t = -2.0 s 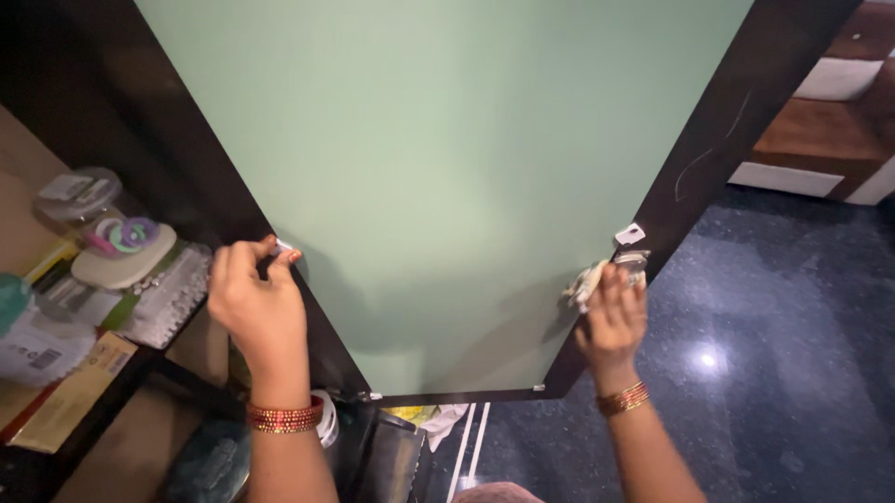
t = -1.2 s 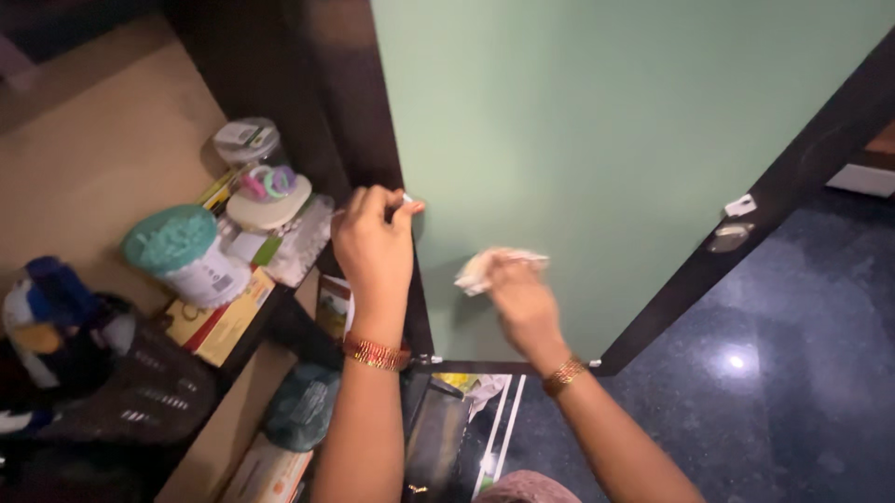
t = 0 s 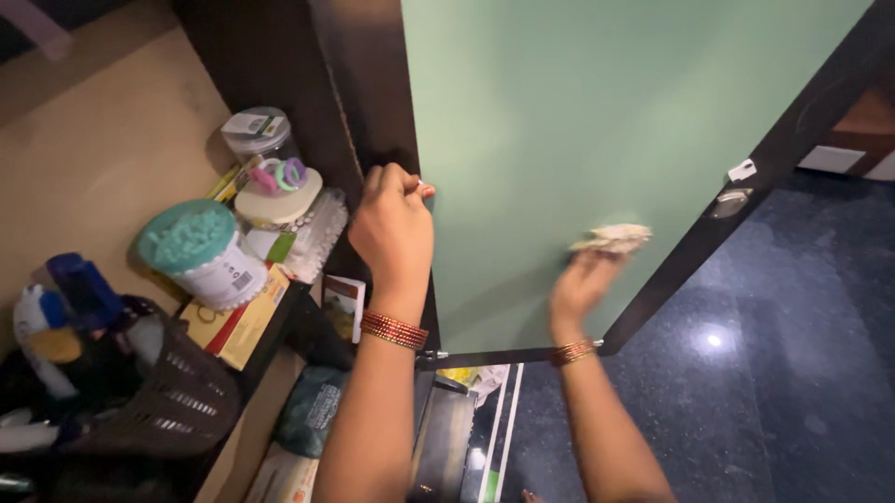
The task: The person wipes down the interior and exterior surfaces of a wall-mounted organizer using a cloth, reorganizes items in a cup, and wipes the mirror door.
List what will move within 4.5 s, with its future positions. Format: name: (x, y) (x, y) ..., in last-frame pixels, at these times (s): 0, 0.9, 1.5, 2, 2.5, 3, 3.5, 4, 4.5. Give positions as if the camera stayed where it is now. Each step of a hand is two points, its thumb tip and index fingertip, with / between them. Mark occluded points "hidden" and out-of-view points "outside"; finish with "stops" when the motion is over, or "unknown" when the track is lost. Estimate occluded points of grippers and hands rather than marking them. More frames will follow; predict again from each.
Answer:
light checked cleaning cloth: (613, 242) (667, 287) (650, 303) (593, 317) (443, 255) (457, 323) (611, 258) (555, 317) (476, 336)
left hand: (422, 184)/(411, 188) (419, 185)/(408, 192) (416, 185)/(405, 192) (419, 180)/(408, 182) (412, 170)/(402, 174) (391, 210)/(391, 204) (366, 314)/(327, 327) (345, 307)/(292, 326) (355, 309)/(302, 326)
right hand: (588, 253)/(606, 238) (646, 285)/(657, 279) (631, 297)/(641, 290) (581, 313)/(596, 327) (425, 285)/(417, 268) (475, 334)/(454, 319) (592, 266)/(646, 261) (539, 306)/(558, 299) (475, 325)/(469, 324)

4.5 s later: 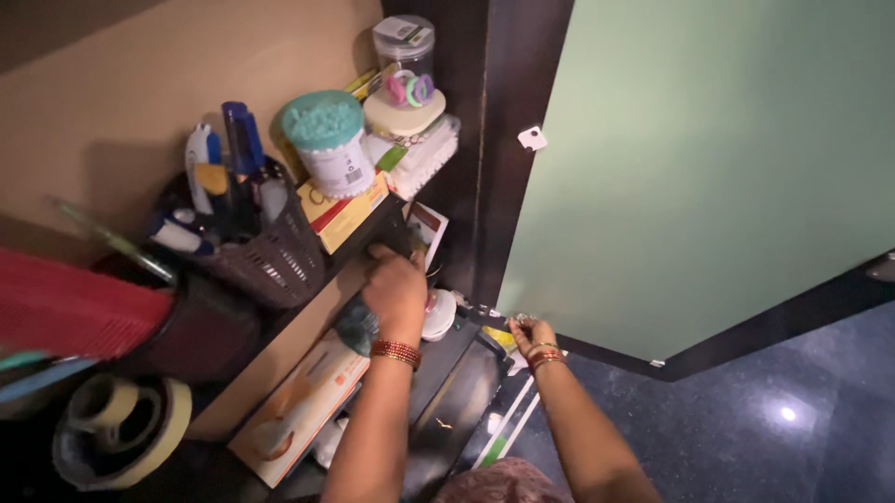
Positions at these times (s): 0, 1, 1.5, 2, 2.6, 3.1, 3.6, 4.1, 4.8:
light checked cleaning cloth: (524, 321) (652, 258) (649, 250) (633, 227) (630, 219) (635, 178) (661, 156) (667, 105) (629, 130)
left hand: (419, 251)/(368, 249) (425, 246)/(398, 240) (406, 219)/(381, 199) (412, 214)/(380, 196) (401, 222)/(376, 196) (401, 225)/(379, 192) (396, 224)/(382, 191) (396, 230)/(384, 194) (395, 232)/(381, 196)
right hand: (527, 311)/(521, 308) (630, 281)/(654, 252) (622, 275)/(632, 245) (596, 266)/(609, 225) (602, 246)/(628, 204) (624, 224)/(628, 177) (674, 190)/(670, 144) (696, 149)/(689, 87) (684, 133)/(642, 97)

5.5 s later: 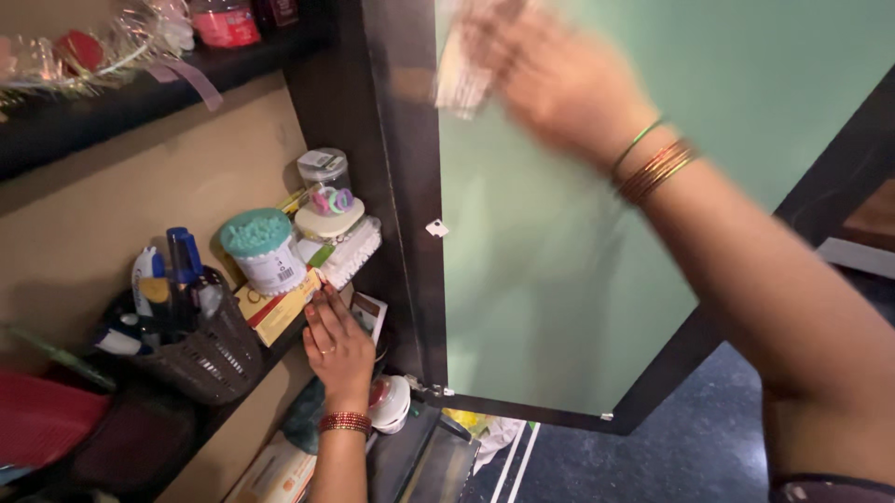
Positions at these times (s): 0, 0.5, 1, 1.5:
light checked cleaning cloth: (473, 49) (494, 171) (595, 153) (676, 159)
right hand: (531, 86)/(517, 76) (541, 166)/(504, 156) (614, 181)/(591, 164) (645, 205)/(648, 175)

